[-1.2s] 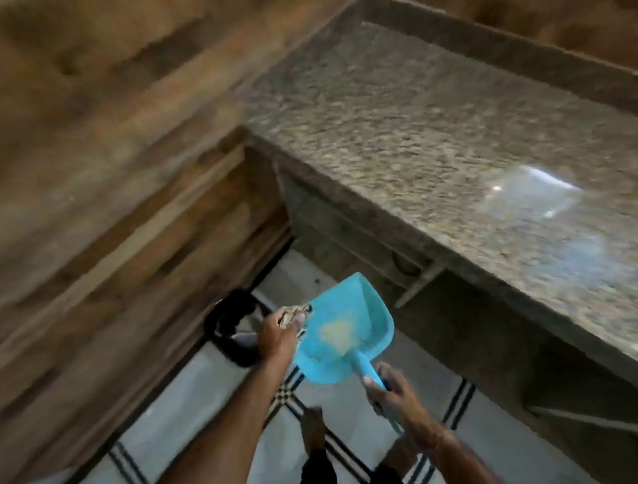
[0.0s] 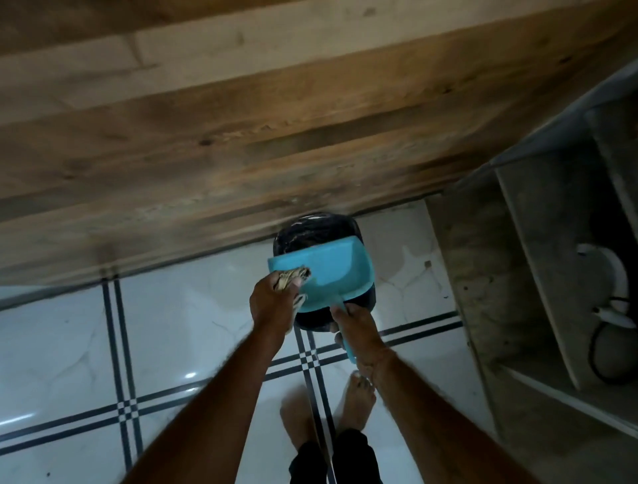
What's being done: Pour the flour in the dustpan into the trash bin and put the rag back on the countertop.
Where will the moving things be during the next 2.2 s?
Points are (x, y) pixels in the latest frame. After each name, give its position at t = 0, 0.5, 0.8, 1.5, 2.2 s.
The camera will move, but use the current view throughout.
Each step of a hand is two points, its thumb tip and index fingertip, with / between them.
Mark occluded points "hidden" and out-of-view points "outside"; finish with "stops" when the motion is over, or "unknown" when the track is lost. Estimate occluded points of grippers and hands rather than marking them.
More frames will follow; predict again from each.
light blue plastic dustpan: (327, 272) (324, 277) (327, 273) (433, 321) hidden
beige patterned rag: (292, 281) (306, 292) (310, 289) (480, 368) hidden
left hand: (295, 281)/(293, 283) (309, 289)/(303, 287) (314, 287)/(306, 284) (529, 390)/(468, 315) unknown
right hand: (333, 305)/(329, 315) (336, 324)/(337, 325) (336, 321)/(347, 316) (510, 358)/(453, 345) unknown

